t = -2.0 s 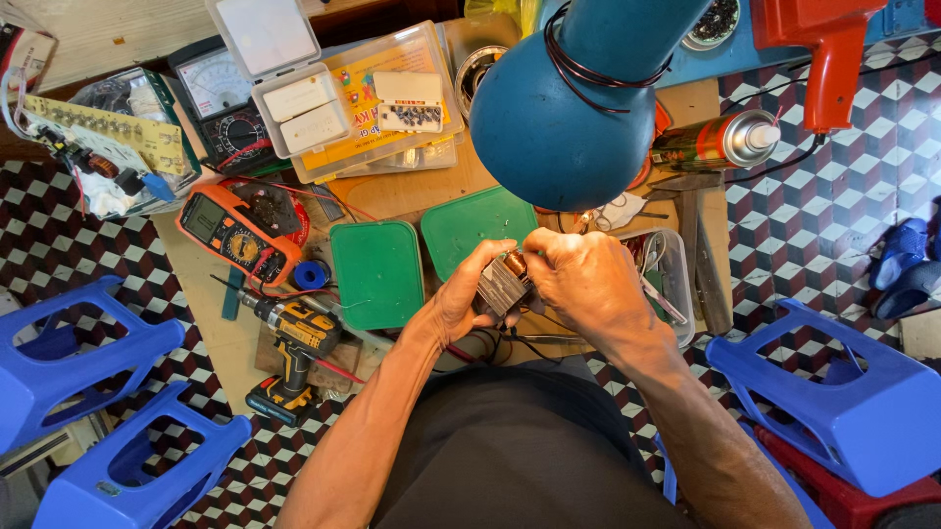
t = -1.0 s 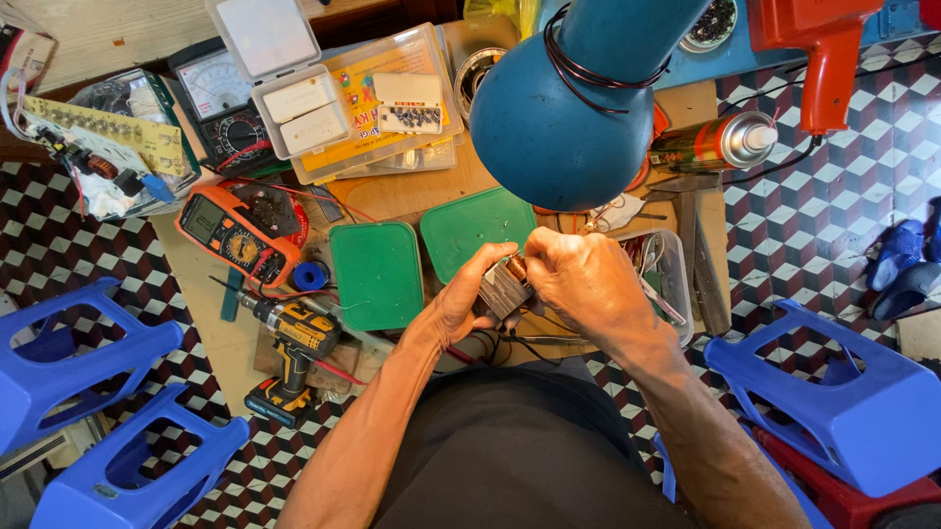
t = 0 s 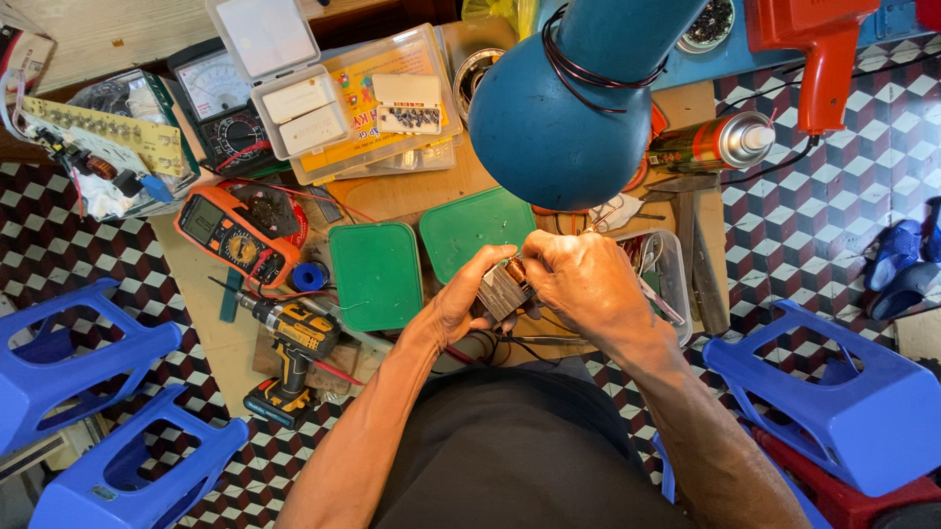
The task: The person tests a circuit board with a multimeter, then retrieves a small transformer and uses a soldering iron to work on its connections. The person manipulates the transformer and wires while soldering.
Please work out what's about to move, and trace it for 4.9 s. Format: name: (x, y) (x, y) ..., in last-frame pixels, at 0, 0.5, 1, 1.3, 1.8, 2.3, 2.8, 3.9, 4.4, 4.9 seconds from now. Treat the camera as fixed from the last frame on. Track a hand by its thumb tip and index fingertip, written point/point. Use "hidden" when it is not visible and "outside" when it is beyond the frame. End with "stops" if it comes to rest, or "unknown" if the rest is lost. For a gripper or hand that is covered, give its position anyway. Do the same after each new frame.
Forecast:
small transformer with copper windings: (503, 289) (503, 291) (522, 288) (525, 281) (529, 266) (522, 259) (521, 249) stops
left hand: (506, 245)/(535, 285) (506, 246)/(533, 286) (514, 281)/(534, 264) (519, 267)/(530, 268) (531, 272)/(521, 234) (535, 279)/(515, 232) (534, 272)/(503, 229) (539, 274)/(498, 238) stops
right hand: (526, 256)/(527, 258) (527, 255)/(530, 258) (547, 273)/(542, 258) (554, 275)/(550, 258) (562, 271)/(567, 233) (555, 275)/(554, 239) (556, 267)/(565, 247) (548, 260)/(552, 254) stops

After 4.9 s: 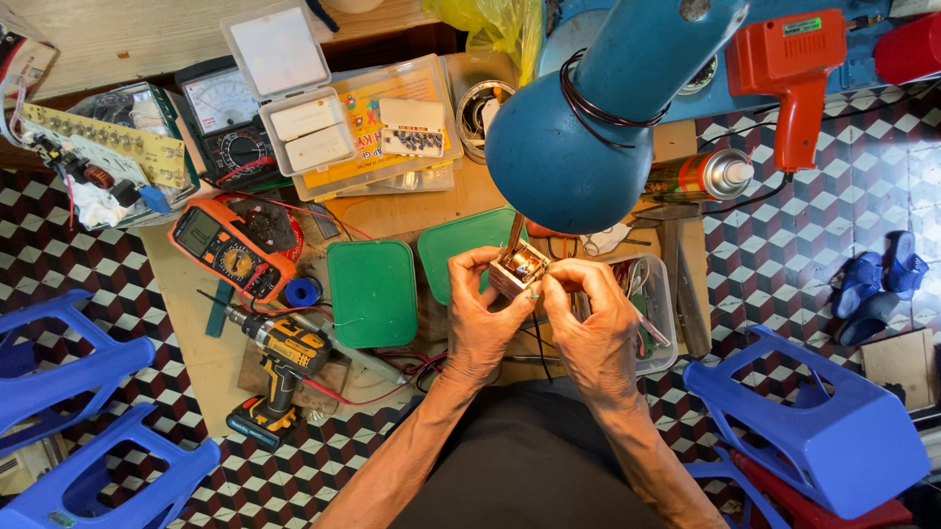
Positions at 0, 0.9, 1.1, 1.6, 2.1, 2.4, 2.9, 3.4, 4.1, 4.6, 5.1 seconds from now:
left hand: (538, 290)/(495, 253) (537, 295)/(499, 253) (537, 293)/(499, 253) (537, 293)/(499, 254) (541, 293)/(503, 252) (543, 297)/(507, 253) (545, 296)/(514, 250) stops
right hand: (548, 283)/(555, 273) (543, 279)/(542, 254) (544, 278)/(542, 257) (544, 279)/(544, 255) (551, 284)/(552, 258) (556, 286)/(555, 259) (563, 287)/(559, 262) (564, 282)/(561, 263) (558, 286)/(556, 263) stops

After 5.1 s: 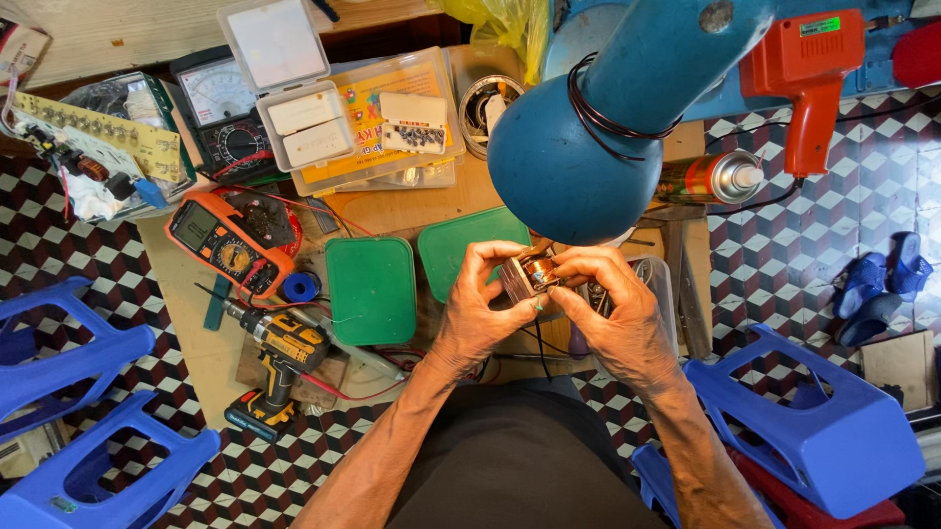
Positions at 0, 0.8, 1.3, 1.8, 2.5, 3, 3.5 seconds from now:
small transformer with copper windings: (528, 276) (528, 279) (526, 279) (524, 280) (515, 281) (521, 287) (511, 291)
right hand: (556, 295)/(556, 273) (556, 296)/(561, 275) (555, 295)/(561, 277) (554, 306)/(558, 284) (548, 297)/(553, 274) (554, 273)/(545, 278) (556, 276)/(556, 261)

